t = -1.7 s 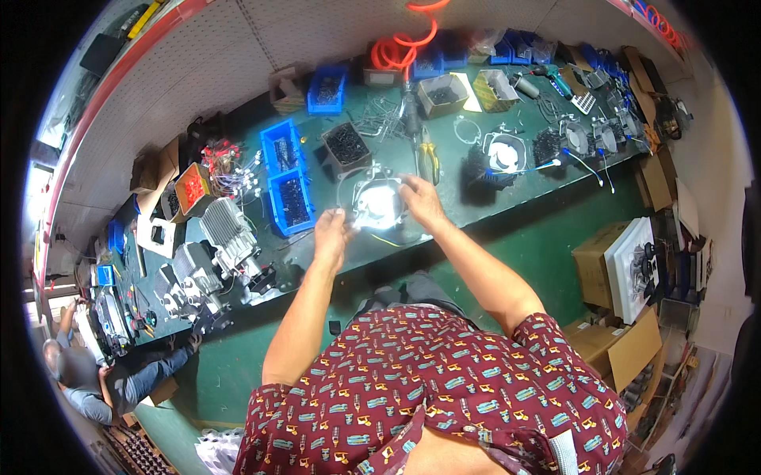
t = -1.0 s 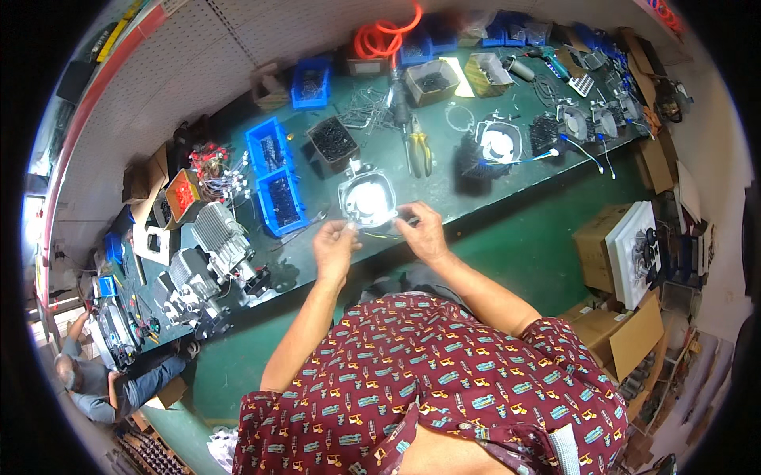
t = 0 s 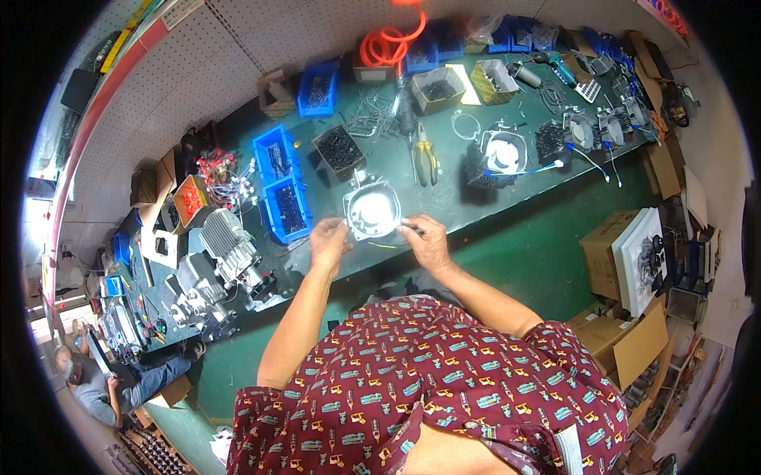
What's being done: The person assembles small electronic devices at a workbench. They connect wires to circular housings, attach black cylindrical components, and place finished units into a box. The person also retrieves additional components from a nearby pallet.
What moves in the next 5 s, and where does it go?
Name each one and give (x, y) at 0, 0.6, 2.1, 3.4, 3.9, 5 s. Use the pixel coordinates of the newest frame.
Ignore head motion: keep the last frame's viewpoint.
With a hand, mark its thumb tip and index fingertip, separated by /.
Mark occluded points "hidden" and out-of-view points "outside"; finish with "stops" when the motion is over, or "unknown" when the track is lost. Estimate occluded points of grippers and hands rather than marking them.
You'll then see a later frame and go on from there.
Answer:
black blower fan on metal housing: hidden hidden (650, 249) (650, 249) (650, 249) (674, 212)
left hand: (346, 221)/(344, 225) (357, 233)/(353, 233) (357, 219)/(353, 227) (628, 228)/(623, 227) (643, 234)/(630, 226) (660, 205)/(664, 202)
right hand: (402, 230)/(402, 225) (401, 231)/(404, 223) (481, 254)/(481, 249) (587, 277)/(586, 278) (626, 270)/(621, 274) (637, 261)/(633, 258)

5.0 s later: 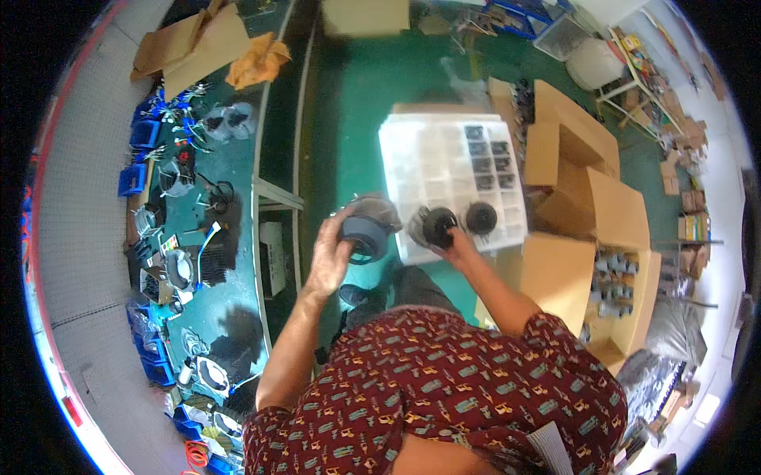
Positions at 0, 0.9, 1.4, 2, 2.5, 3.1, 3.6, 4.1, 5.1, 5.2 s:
black blower fan on metal housing: (366, 232) (314, 298) (219, 320) (160, 268) (161, 260) (164, 260) stops
black blower fan on metal housing: (435, 227) (355, 215) (306, 209) (359, 200) (338, 197) (340, 202) (310, 227) (253, 359) (230, 433) (231, 433)
left hand: (347, 241)/(349, 211) (330, 298)/(286, 274) (223, 328)/(225, 310) (161, 293)/(178, 290) (161, 284)/(180, 282) (165, 281)/(183, 282) (177, 312)/(175, 311) (277, 373)/(233, 340) (238, 451)/(231, 435) (240, 452)/(233, 436)
right hand: (446, 229)/(440, 226) (341, 241)/(322, 245) (328, 206)/(321, 208) (361, 195)/(370, 192) (344, 196)/(352, 192) (344, 201)/(351, 196) (325, 225)/(318, 208) (268, 346)/(240, 334) (249, 360)/(246, 351) (248, 360)/(246, 351)

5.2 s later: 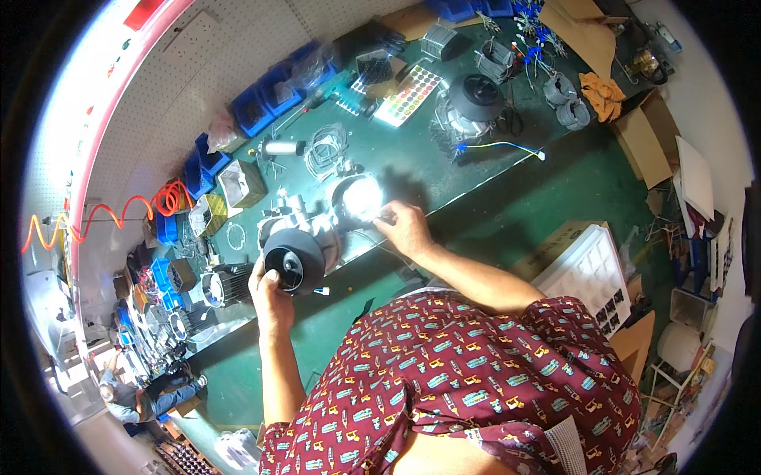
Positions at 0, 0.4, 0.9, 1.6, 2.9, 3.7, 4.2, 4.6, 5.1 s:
black blower fan on metal housing: (300, 254) (300, 265) (322, 228) (340, 198) (347, 192) stops
black blower fan on metal housing: (615, 336) (615, 336) (615, 336) (615, 336) (615, 336) (615, 336) (615, 336) (584, 332) (462, 431)
left hand: (272, 272)/(277, 248) (276, 281)/(282, 258) (292, 240)/(299, 219) (312, 198)/(307, 192) (346, 229)/(340, 224) (341, 219)/(330, 218) (348, 221)/(348, 220) (411, 270)/(408, 262) (427, 348)/(416, 306)
right hand: (376, 222)/(385, 215) (376, 220)/(384, 215) (377, 221)/(383, 215) (376, 223)/(382, 214) (384, 211)/(392, 203) (433, 227)/(441, 219) (551, 327)/(538, 327) (562, 323)/(557, 321) (489, 323)/(492, 306)

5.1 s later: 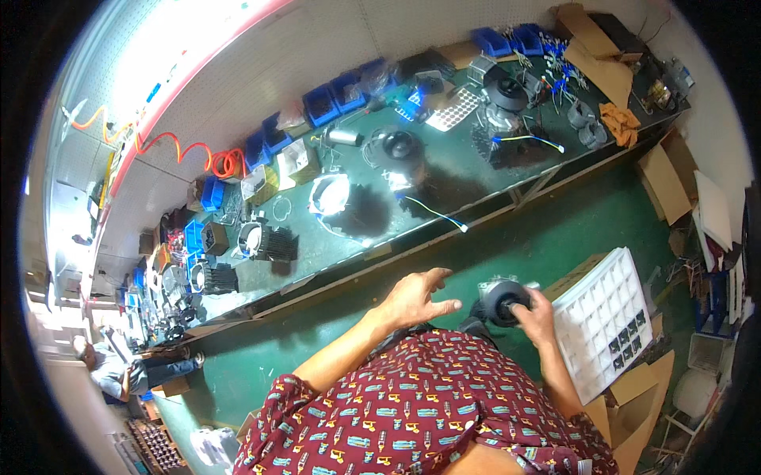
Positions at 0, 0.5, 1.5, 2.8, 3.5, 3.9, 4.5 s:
black blower fan on metal housing: (503, 300) (281, 272) (311, 185) (323, 189) (335, 183) (335, 183) hidden
left hand: (455, 307)/(446, 270) (297, 290)/(296, 256) (302, 193)/(308, 182) (333, 226)/(326, 225) (317, 322)/(315, 322) (372, 398)/(376, 402) (319, 400)/(324, 402)
right hand: (514, 307)/(518, 293) (334, 252)/(341, 239) (357, 213)/(359, 208) (365, 217)/(370, 212) (318, 251)/(331, 248) (280, 302)/(288, 294) (240, 367)/(241, 362)

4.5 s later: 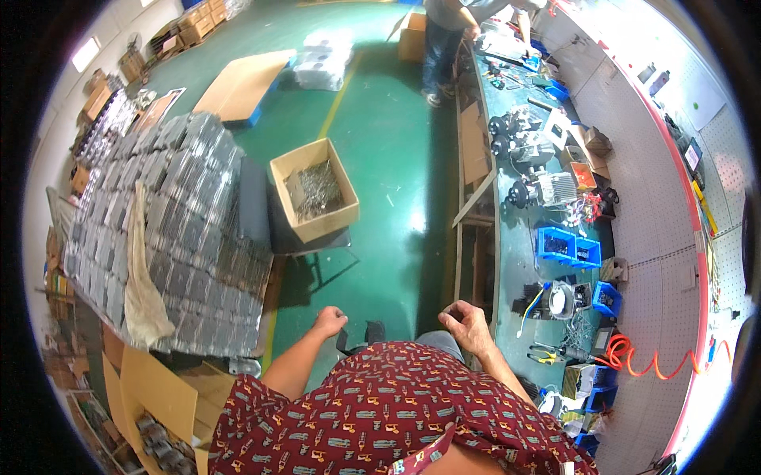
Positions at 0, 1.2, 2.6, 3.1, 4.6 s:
left hand: (347, 319)/(342, 317) (316, 130)/(314, 134) (339, 15)/(338, 17) (319, 27)/(318, 28) outside
right hand: (443, 316)/(448, 316) (451, 151)/(457, 155) (397, 34)/(400, 37) (377, 6)/(379, 8) (322, 3)/(323, 4)

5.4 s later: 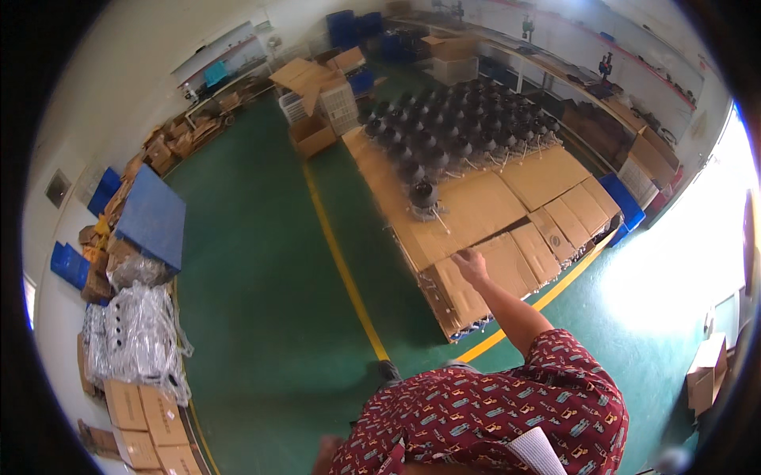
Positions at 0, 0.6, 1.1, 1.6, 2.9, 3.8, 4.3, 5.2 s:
bunch of black blower fans on metal housings: hidden (399, 160) (399, 160) (401, 169) (389, 167) (393, 189) (445, 324) outside
left hand: (342, 433)/(340, 436) (329, 222)/(325, 218) (376, 145)/(365, 148) (383, 145)/(385, 158) (377, 152)/(377, 162) (390, 167)/(397, 170) (466, 266)/(474, 269) (627, 443)/(626, 441)
right hand: (453, 256)/(458, 254) (422, 199)/(438, 203) (436, 204)/(444, 217) (419, 197)/(421, 214) (397, 199)/(408, 207) (388, 229)/(403, 231) (417, 357)/(434, 359) outside

